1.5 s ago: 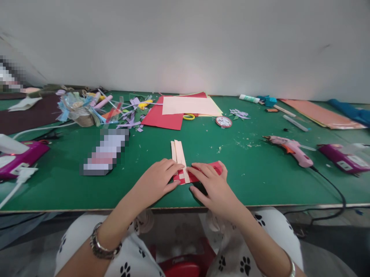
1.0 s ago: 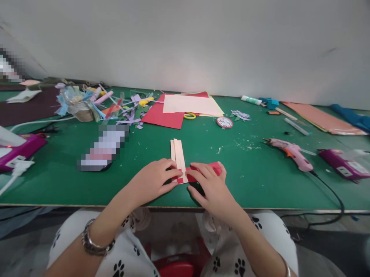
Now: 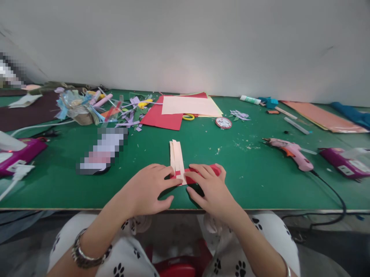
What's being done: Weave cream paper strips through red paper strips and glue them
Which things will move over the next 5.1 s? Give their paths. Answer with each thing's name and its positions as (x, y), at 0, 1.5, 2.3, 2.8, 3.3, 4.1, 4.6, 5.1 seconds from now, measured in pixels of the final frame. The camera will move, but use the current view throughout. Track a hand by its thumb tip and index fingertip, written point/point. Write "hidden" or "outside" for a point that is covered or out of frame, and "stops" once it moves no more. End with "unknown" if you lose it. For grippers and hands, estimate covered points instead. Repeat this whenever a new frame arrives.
left hand: (170, 195)/(182, 185) (196, 191)/(183, 185) (195, 182)/(183, 185) (196, 184)/(182, 186) (197, 182)/(182, 186) (181, 175)/(175, 189) (178, 174)/(171, 189) (176, 173)/(168, 187)
right hand: (189, 186)/(185, 179) (208, 173)/(201, 164) (216, 164)/(207, 168) (218, 165)/(208, 170) (208, 158)/(204, 166) (280, 155)/(283, 152) unknown

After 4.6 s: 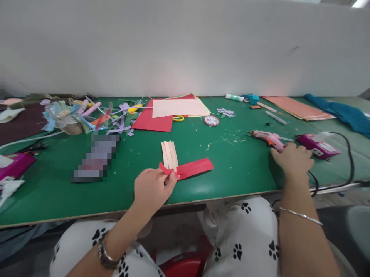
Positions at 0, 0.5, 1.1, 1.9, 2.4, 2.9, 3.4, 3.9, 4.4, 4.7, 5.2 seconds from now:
pink hot glue gun: hidden hidden (211, 163) (204, 164) (208, 162) (219, 161) (230, 160) (236, 159) (240, 158) (241, 158) (272, 150)

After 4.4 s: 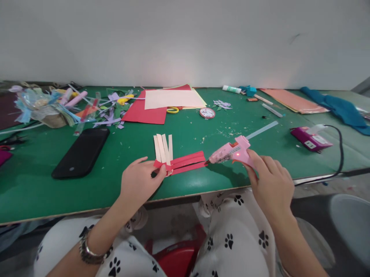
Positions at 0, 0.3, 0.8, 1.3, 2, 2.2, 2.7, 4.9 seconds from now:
pink hot glue gun: (235, 151) (236, 151) (268, 142) (263, 146) stops
left hand: (162, 165)/(163, 178) (163, 164)/(164, 177) (163, 165)/(162, 179) (167, 169)/(166, 175) (171, 176)/(167, 173) (171, 174)/(167, 173) (170, 172)/(167, 174) (169, 166)/(164, 162)
right hand: (246, 163)/(245, 153) (247, 163)/(246, 152) (261, 154)/(270, 151) (177, 171)/(178, 150) (185, 157)/(178, 154) (190, 158)/(183, 156) (196, 162)/(189, 161) (245, 187)/(220, 223)

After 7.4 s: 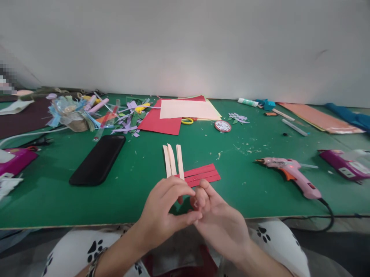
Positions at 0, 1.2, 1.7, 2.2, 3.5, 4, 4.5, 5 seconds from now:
left hand: (205, 209)/(195, 198) (186, 203)/(190, 209) (163, 180)/(163, 197) (169, 169)/(171, 165) (187, 194)/(188, 190) (186, 195)/(188, 191) stops
right hand: (212, 214)/(206, 187) (218, 205)/(216, 204) (223, 204)/(227, 217) (223, 260)/outside (216, 194)/(213, 182) (219, 194)/(215, 182) (221, 192)/(217, 181) (228, 191)/(221, 182)

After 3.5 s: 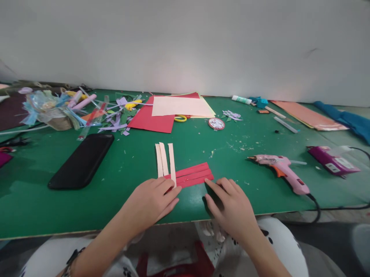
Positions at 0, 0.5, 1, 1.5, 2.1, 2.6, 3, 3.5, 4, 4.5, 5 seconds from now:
right hand: (208, 193)/(205, 181) (211, 193)/(207, 180) (213, 191)/(210, 180) (220, 190)/(213, 181) (204, 198)/(200, 186) (188, 201)/(185, 179) (193, 194)/(191, 179) (192, 188)/(182, 182) (195, 186)/(186, 181) (194, 184)/(182, 182) (196, 183)/(188, 182)

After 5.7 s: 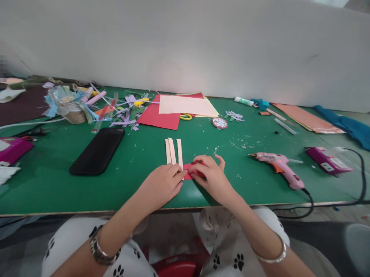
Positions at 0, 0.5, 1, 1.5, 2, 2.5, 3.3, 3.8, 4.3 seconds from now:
right hand: (192, 170)/(191, 175) (201, 166)/(197, 170) (209, 165)/(200, 166) (208, 168)/(204, 171) (211, 169)/(211, 173) (209, 214)/(209, 222) (193, 173)/(187, 170) (194, 173)/(190, 175) (193, 174)/(190, 177)

